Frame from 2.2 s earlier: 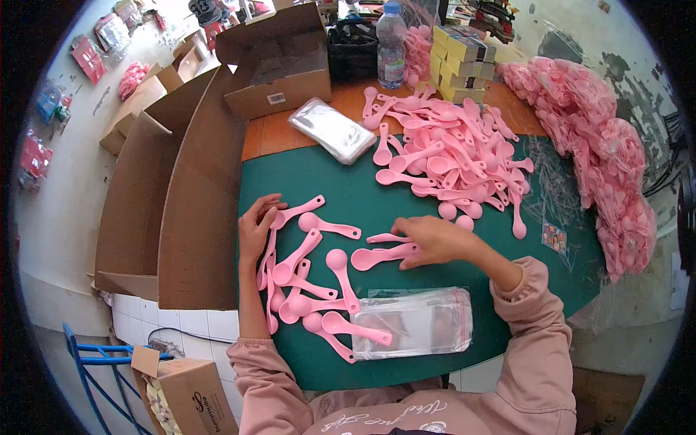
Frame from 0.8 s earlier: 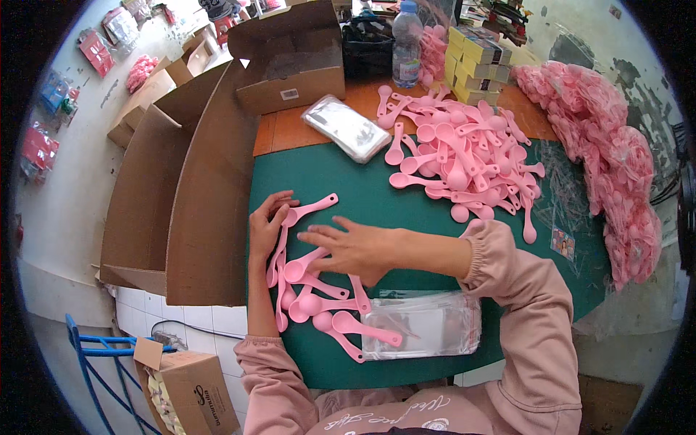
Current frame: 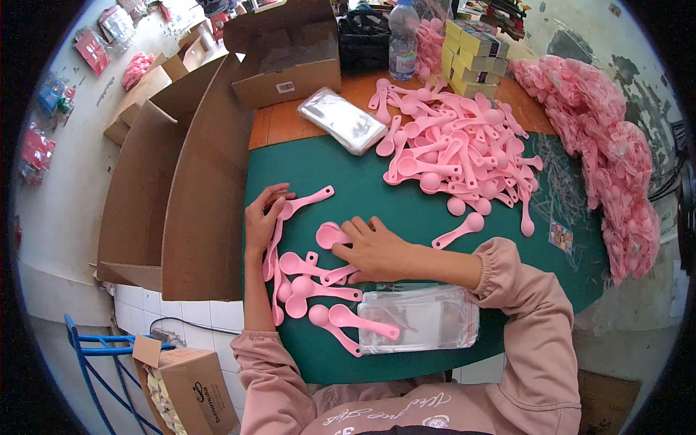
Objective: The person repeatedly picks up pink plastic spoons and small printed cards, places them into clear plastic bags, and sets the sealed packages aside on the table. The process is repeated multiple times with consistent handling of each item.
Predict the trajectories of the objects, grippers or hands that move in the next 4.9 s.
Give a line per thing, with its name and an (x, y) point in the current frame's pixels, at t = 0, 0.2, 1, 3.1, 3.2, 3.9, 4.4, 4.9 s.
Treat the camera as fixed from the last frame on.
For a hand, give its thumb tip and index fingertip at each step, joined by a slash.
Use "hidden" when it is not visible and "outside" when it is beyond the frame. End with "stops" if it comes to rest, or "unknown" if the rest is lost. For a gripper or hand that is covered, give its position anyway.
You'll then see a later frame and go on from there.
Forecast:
bunch of pink spoons: (332, 235) (334, 235) (357, 216) (362, 242) (363, 242) (426, 228) (428, 226) (445, 206)
pink plastic spoon: (362, 322) (362, 322) (362, 322) (362, 322) (362, 322) (351, 317) (328, 262) (341, 209)
pink plastic spoon: (334, 330) (334, 330) (334, 330) (334, 330) (334, 330) (341, 326) (319, 311) (326, 282)
pink plastic spoon: (326, 290) (326, 290) (326, 290) (326, 290) (326, 290) (338, 298) (332, 267) (339, 214)
pink plastic spoon: (303, 285) (303, 285) (303, 285) (303, 285) (303, 285) (319, 279) (306, 253) (321, 208)
pink plastic spoon: (339, 273) (331, 250) (346, 241) (347, 257) (347, 257) (374, 252) stops
left hand: (283, 198)/(285, 186) (284, 197)/(287, 186) (282, 197)/(286, 185) (240, 187)/(267, 174) (242, 188)/(265, 176) (318, 324)/(317, 313) (304, 288)/(308, 272) (325, 238)/(321, 226)
right hand: (356, 269)/(343, 250) (347, 262)/(338, 243) (372, 245)/(365, 225) (371, 242)/(360, 231) (374, 245)/(363, 232) (421, 245)/(422, 230) (428, 240)/(418, 217) (430, 228)/(422, 208)

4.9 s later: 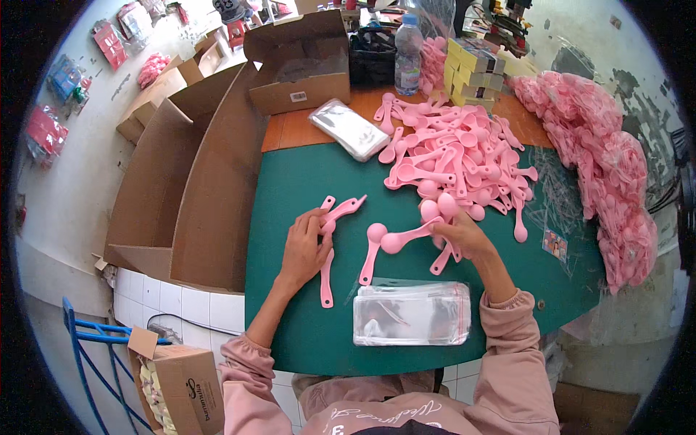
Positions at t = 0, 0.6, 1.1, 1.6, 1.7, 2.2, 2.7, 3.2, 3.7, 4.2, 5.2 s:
bunch of pink spoons: (440, 210) (368, 258) (370, 253) (389, 246) (401, 224) (461, 120) hidden hidden hidden hidden hidden
pink plastic spoon: (344, 210) (331, 231) (331, 230) (333, 221) (331, 214) (328, 217) (315, 241) (311, 272) hidden hidden hidden
pink plastic spoon: (341, 209) (330, 212) (333, 209) (337, 206) (337, 204) (337, 206) (318, 227) (319, 257) hidden hidden hidden
pink plastic spoon: (325, 209) (322, 211) (323, 209) (325, 208) (326, 208) (327, 207) (303, 238) hidden hidden hidden hidden
pink plastic spoon: (371, 252) (369, 275) (362, 267) (371, 249) (384, 236) hidden hidden hidden hidden hidden hidden
pile of pink spoons: (457, 157) (457, 157) (457, 157) (457, 157) (457, 157) (457, 157) (457, 157) (457, 157) (461, 153) (481, 154) (496, 168)
left hand: (328, 237)/(324, 225) (312, 256)/(307, 245) (324, 249)/(314, 203) (329, 235)/(322, 208) (327, 233)/(320, 208) (323, 233)/(317, 210) (324, 255)/(296, 201) (314, 272)/(292, 231) (314, 271)/(312, 251) (313, 272)/(311, 254) (279, 304)/(275, 290)
right hand: (426, 230)/(419, 212) (386, 265)/(364, 248) (390, 262)/(365, 241) (403, 252)/(398, 245) (407, 243)/(408, 234) (464, 138)/(463, 121) (339, 238)/(322, 214) (335, 270)/(332, 245) (404, 182)/(413, 142) (446, 177)/(449, 152) (490, 267)/(492, 254)

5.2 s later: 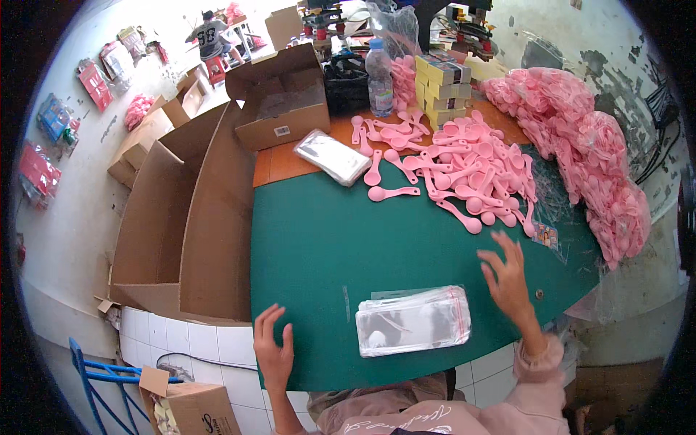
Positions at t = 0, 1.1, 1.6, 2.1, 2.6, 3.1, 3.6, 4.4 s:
left hand: (287, 326)/(282, 314) (294, 377)/(294, 364) (297, 375)/(295, 365) (298, 373)/(297, 363) (301, 373)/(301, 364) (297, 372)/(300, 365) (309, 378)/(313, 374) unknown
right hand: (486, 266)/(485, 254) (469, 339)/(475, 326) (468, 329)/(483, 314) (471, 333)/(487, 309) (474, 332)/(491, 311) (473, 331)/(488, 312) (481, 331)/(486, 314) (470, 335)/(489, 313)

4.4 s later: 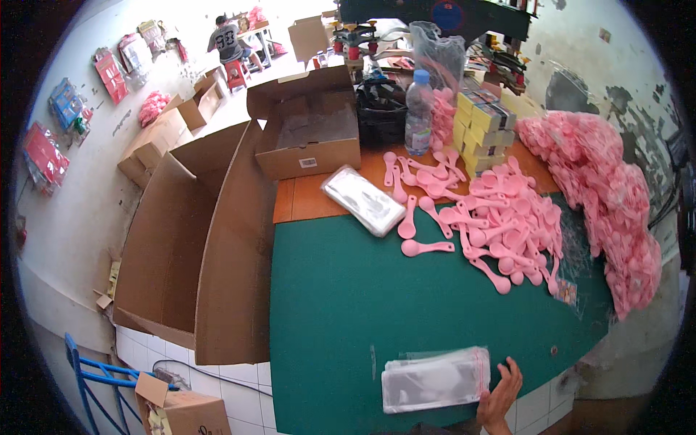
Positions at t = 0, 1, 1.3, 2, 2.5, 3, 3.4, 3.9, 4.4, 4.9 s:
small printed card: (565, 291) (565, 291) (565, 291) (565, 291) (565, 291) (561, 290) (569, 282) (568, 267) (571, 235) (575, 218)
right hand: (484, 389)/(503, 366) (480, 393)/(504, 367) (478, 392)/(502, 362) (472, 387)/(497, 359) (495, 376)/(508, 353) (565, 304)/(571, 288) (579, 290)/(581, 283) (581, 266)/(581, 263) (600, 242)/(602, 237) (590, 248)/(592, 237)

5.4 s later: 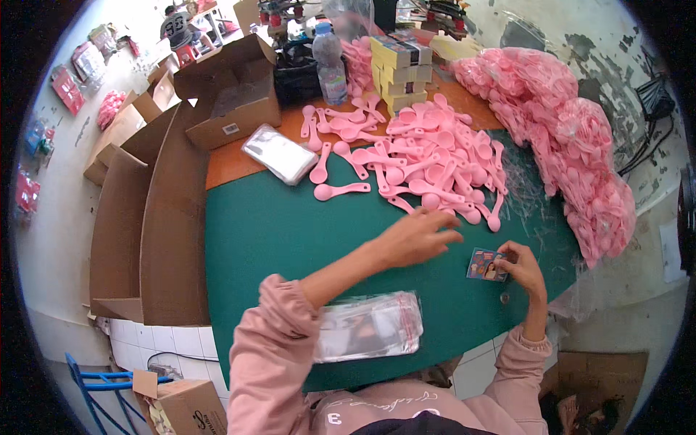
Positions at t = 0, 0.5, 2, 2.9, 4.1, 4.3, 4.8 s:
thick stack of printed cards: hidden hidden (344, 281) (399, 220) (314, 255) (325, 255) (351, 255)
thin stack of printed cards: hidden hidden (325, 343) (296, 265) (378, 260) stops
black paper band: hidden hidden (354, 312) hidden (327, 268) (339, 277) (381, 285)
left hand: (441, 250)/(455, 241) (240, 211)/(240, 204) (349, 289)/(344, 270) (338, 272)/(323, 240) (315, 254)/(322, 242) (317, 258)/(325, 241) (310, 253)/(337, 231)
right hand: (495, 265)/(495, 250) (435, 124)/(429, 97) (361, 319)/(379, 281) (435, 221)/(423, 200) (339, 261)/(345, 221) (344, 278)/(351, 258) (428, 292)/(436, 266)

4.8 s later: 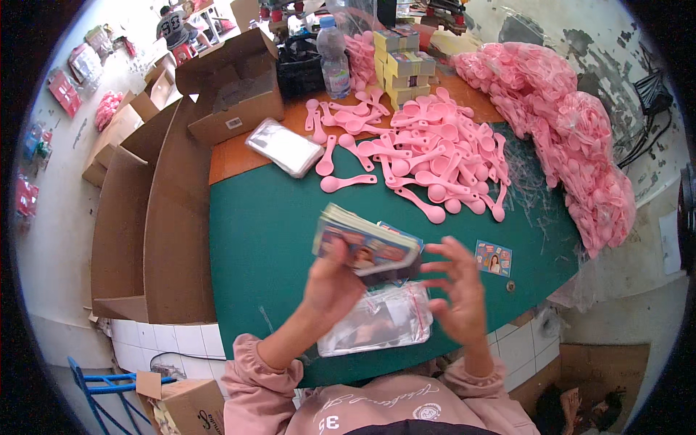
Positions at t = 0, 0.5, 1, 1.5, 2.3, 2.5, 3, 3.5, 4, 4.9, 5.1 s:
thick stack of printed cards: (367, 244) (244, 251) (324, 260) (400, 250) (373, 250) (369, 242) (385, 240) (439, 255) (496, 256) (490, 260) (490, 260)
thin stack of printed cards: (402, 234) (402, 234) (402, 234) (402, 234) (366, 254) (362, 246) (381, 231) (437, 260) (494, 263) (489, 267) (489, 267)
black paper band: (398, 273) (601, 277) hidden hidden hidden hidden hidden hidden hidden hidden hidden
clear plastic bag: (309, 339) (309, 339) (309, 339) (309, 339) (309, 339) (309, 339) (309, 339) (309, 339) (332, 315) (311, 331) (312, 329)
pink plastic spoon: (421, 204) (421, 204) (421, 204) (421, 204) (421, 204) (421, 204) (421, 204) (421, 204) (421, 204) (346, 283) (354, 284)
left hand: (326, 242)/(351, 219) (213, 257)/(228, 241) (301, 252)/(319, 244) (370, 249)/(351, 227) (371, 265)/(362, 233) (368, 264)/(357, 220) (375, 263)/(363, 214) (394, 277)/(385, 242) (342, 309)/(333, 283) (320, 278)/(330, 277) (317, 275)/(330, 275)
right hand: (444, 279)/(450, 254) (598, 291)/(604, 283) (569, 253)/(575, 238) (402, 256)/(404, 238) (387, 269)/(386, 227) (390, 260)/(380, 217) (396, 261)/(403, 214) (451, 267)/(460, 233) (507, 259)/(522, 231) (341, 302)/(347, 280) (345, 301)/(349, 282)

